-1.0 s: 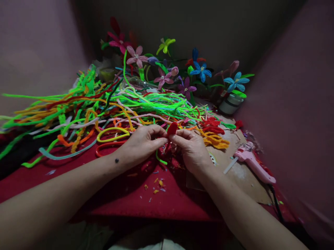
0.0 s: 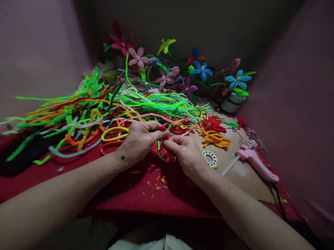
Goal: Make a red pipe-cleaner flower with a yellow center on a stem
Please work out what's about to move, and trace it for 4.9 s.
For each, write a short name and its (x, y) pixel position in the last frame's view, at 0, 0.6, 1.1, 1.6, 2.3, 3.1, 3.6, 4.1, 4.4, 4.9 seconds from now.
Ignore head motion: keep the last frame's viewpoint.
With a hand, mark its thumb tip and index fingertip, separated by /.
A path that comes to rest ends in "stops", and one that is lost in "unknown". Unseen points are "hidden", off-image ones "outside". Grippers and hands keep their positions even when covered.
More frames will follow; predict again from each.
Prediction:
red pipe-cleaner petal: (166, 133) (170, 133) (172, 132) (178, 131) (179, 132) (177, 134) (182, 133) (185, 132) (180, 135) (181, 134)
left hand: (170, 133)/(168, 137) (169, 126)/(167, 130) (171, 140)/(168, 138) (171, 134)/(169, 133) (174, 140)/(172, 145) (170, 143)/(167, 147) (171, 143)/(170, 144) (174, 139)/(172, 138) (172, 139)/(171, 137) (170, 138)/(174, 141)
right hand: (163, 141)/(169, 151) (167, 138)/(170, 147) (171, 134)/(172, 140) (170, 136)/(171, 137) (171, 133)/(171, 136) (174, 133)/(170, 132) (174, 132)/(176, 136) (176, 131)/(177, 135) (171, 137)/(171, 136) (171, 137)/(173, 140)

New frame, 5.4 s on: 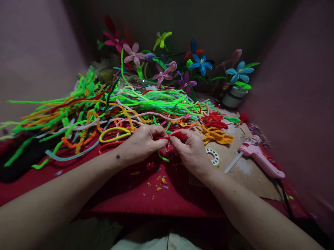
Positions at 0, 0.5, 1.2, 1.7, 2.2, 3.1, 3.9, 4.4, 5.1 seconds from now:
red pipe-cleaner petal: (178, 135) (181, 131) (178, 139) (182, 133) (180, 131) (223, 112) hidden hidden hidden
bunch of red pipe-cleaner petals: (214, 120) (214, 120) (214, 120) (214, 120) (214, 120) (214, 120) (217, 119) (220, 117) (222, 119)
left hand: (168, 142)/(169, 146) (164, 131)/(166, 132) (169, 141)/(162, 150) (169, 136)/(166, 146) (163, 140)/(166, 142) (216, 114)/(213, 115) (216, 126)/(207, 125) (217, 117)/(211, 121) (220, 124)/(214, 127)
right hand: (171, 137)/(170, 142) (171, 134)/(173, 138) (172, 140)/(168, 141) (172, 136)/(174, 141) (172, 134)/(176, 138) (164, 159)/(164, 162) (164, 156)/(164, 160) stops

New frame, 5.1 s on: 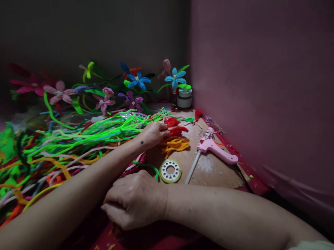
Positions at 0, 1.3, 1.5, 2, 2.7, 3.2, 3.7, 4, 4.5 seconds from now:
bunch of red pipe-cleaner petals: (174, 127) (174, 127) (173, 126) (172, 124) (170, 124) (169, 120) (167, 117) (168, 117) (172, 130)
left hand: (171, 134)/(167, 138) (167, 131)/(166, 136) (167, 132)/(166, 135) (167, 128)/(165, 128) (160, 127)/(162, 129) (160, 123)/(160, 125) (161, 119)/(160, 122) (161, 119)/(161, 121) (159, 125)/(158, 128)

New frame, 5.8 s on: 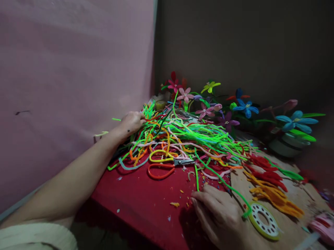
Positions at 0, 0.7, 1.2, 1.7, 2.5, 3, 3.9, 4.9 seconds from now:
left hand: (148, 121)/(148, 123) (151, 116)/(151, 116) (159, 133)/(160, 135) (164, 131)/(163, 135) (144, 127)/(146, 129) (143, 126)/(145, 128) (145, 118)/(145, 120) (148, 120)/(147, 126)
right hand: (199, 200)/(192, 201) (201, 198)/(194, 199) (200, 199)/(193, 200) (199, 199)/(193, 199) (199, 198)/(194, 200) (199, 199)/(192, 199) (208, 187)/(202, 192) (194, 119)/(190, 121)

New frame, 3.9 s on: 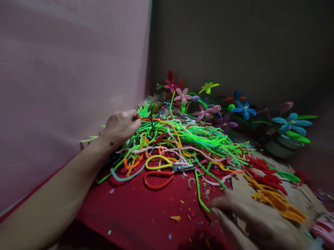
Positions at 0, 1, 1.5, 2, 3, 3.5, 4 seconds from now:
long red pipe cleaner: (150, 120) (153, 122) (144, 121) (170, 135) (292, 202) (263, 208) (248, 170)
left hand: (141, 120)/(141, 122) (145, 123)/(143, 129) (131, 123)/(132, 126) unknown
right hand: (215, 202)/(209, 207) (193, 121)/(188, 123) (202, 113)/(198, 113) (202, 117)/(199, 119) (280, 185)/(262, 176) (256, 202)/(255, 209) (228, 175)/(226, 179)

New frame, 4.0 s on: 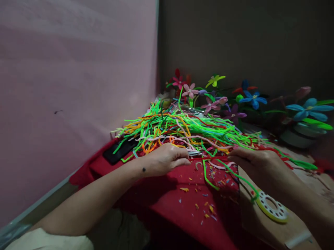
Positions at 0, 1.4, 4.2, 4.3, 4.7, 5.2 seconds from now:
long red pipe cleaner: hidden (151, 106) (154, 104) (156, 106) (156, 107) (164, 110)
bunch of green and orange pipe cleaners: (144, 125) (144, 125) (149, 112) (149, 111) (150, 110) (143, 107)
left hand: (190, 163)/(186, 168) (142, 113)/(141, 116) (149, 126)/(149, 121) (148, 125)/(149, 118) (152, 123)/(155, 109) (144, 114)/(142, 112)
right hand: (229, 155)/(228, 159) (153, 156)/(148, 155) (153, 110)/(156, 111) (153, 111)/(157, 111) (154, 111)/(157, 112) (165, 108)/(170, 109)

